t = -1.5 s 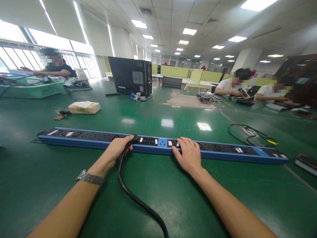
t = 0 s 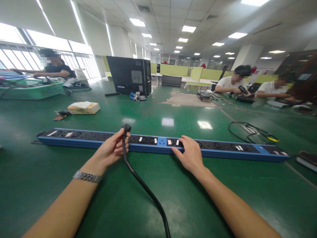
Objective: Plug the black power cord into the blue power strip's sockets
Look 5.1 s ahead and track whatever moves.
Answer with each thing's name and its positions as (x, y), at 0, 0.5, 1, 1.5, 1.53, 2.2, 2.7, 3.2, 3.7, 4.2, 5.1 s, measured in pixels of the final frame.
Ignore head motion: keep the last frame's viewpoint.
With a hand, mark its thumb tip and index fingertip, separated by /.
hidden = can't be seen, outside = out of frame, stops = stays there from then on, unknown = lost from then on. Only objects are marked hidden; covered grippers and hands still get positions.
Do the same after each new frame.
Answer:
black power cord: (137, 177) (163, 181) (161, 183) (162, 186) (162, 186) (162, 185) (169, 153) (218, 183) (211, 186) (215, 172) (213, 174)
left hand: (125, 129)/(129, 136) (155, 134)/(157, 141) (161, 138)/(162, 147) (165, 140)/(164, 151) (164, 140)/(164, 150) (163, 138)/(164, 147) (127, 119)/(134, 121) (192, 141)/(193, 151) (203, 156)/(200, 162) (176, 142)/(176, 139) (175, 143)/(176, 139)
right hand: (174, 148)/(178, 140) (174, 148)/(176, 140) (175, 147)/(177, 140) (175, 148)/(177, 140) (175, 148)/(177, 140) (176, 147)/(178, 137) (187, 222)/(175, 213) (248, 177)/(238, 162) (193, 140)/(191, 139) (189, 137)/(190, 143) (187, 137)/(190, 140)

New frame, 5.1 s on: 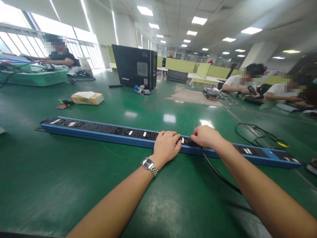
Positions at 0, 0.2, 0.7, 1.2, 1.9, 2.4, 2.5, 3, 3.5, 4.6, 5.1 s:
black power cord: (219, 176) (220, 178) (222, 182) (223, 180) (213, 179) (210, 181) (210, 179) (243, 181) (247, 187) (277, 186) (277, 183)
right hand: (194, 136)/(196, 139) (193, 136)/(195, 139) (194, 137)/(195, 141) (193, 137)/(194, 140) (193, 138)/(201, 142) (196, 142)/(196, 151) (200, 139)/(199, 149) (238, 135)/(242, 148) (248, 144)/(252, 158) (243, 146)/(250, 156) (239, 140)/(252, 152)

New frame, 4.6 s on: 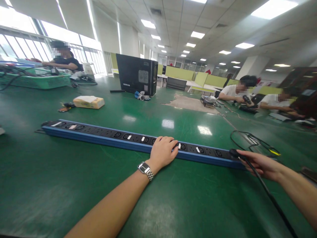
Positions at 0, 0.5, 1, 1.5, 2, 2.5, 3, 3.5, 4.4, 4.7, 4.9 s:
black power cord: (267, 192) (267, 189) (260, 195) (257, 192) (257, 196) (259, 197) (258, 196) (259, 198) (296, 199) (296, 202) (293, 200)
right hand: (236, 152)/(242, 162) (232, 147)/(244, 158) (230, 150)/(239, 161) (211, 135)/(215, 140) (210, 137)/(215, 148) (208, 138)/(216, 148) (222, 145)/(228, 149) (228, 150)/(230, 151) (255, 153)/(256, 155) (254, 156)/(253, 157) (250, 152)/(253, 157)

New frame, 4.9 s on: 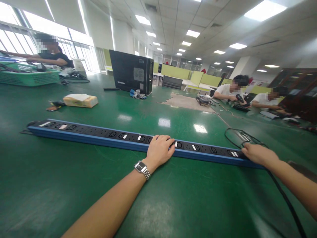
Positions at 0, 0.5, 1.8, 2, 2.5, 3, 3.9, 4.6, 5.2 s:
black power cord: (281, 192) hidden (306, 173) outside (301, 196) (296, 197) (301, 197) (305, 177) (304, 206)

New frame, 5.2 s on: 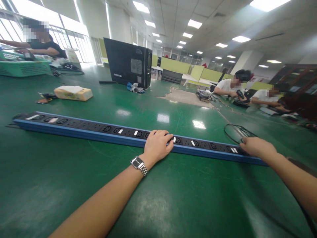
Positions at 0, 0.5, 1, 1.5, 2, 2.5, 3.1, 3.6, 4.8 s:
black power cord: (299, 202) (283, 188) (286, 193) (298, 207) (301, 188) (262, 186) (258, 192) (262, 187) (216, 184)
right hand: (241, 144)/(245, 147) (242, 143)/(245, 148) (242, 144)/(245, 149) (242, 144)/(245, 149) (257, 133)/(261, 139) (221, 140)/(224, 144) (219, 141)/(221, 144) (221, 131)/(223, 135) (181, 138)/(185, 135)

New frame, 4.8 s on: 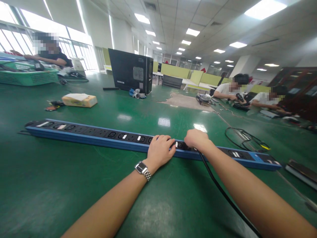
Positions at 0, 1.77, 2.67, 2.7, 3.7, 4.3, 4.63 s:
black power cord: (219, 187) hidden (206, 189) (206, 190) (211, 191) (168, 203) (171, 208)
left hand: (175, 145)/(175, 142) (180, 150)/(180, 143) (195, 154)/(193, 163) (197, 153)/(195, 162) (200, 121)/(199, 138) (162, 140)/(159, 155) (165, 144)/(161, 161)

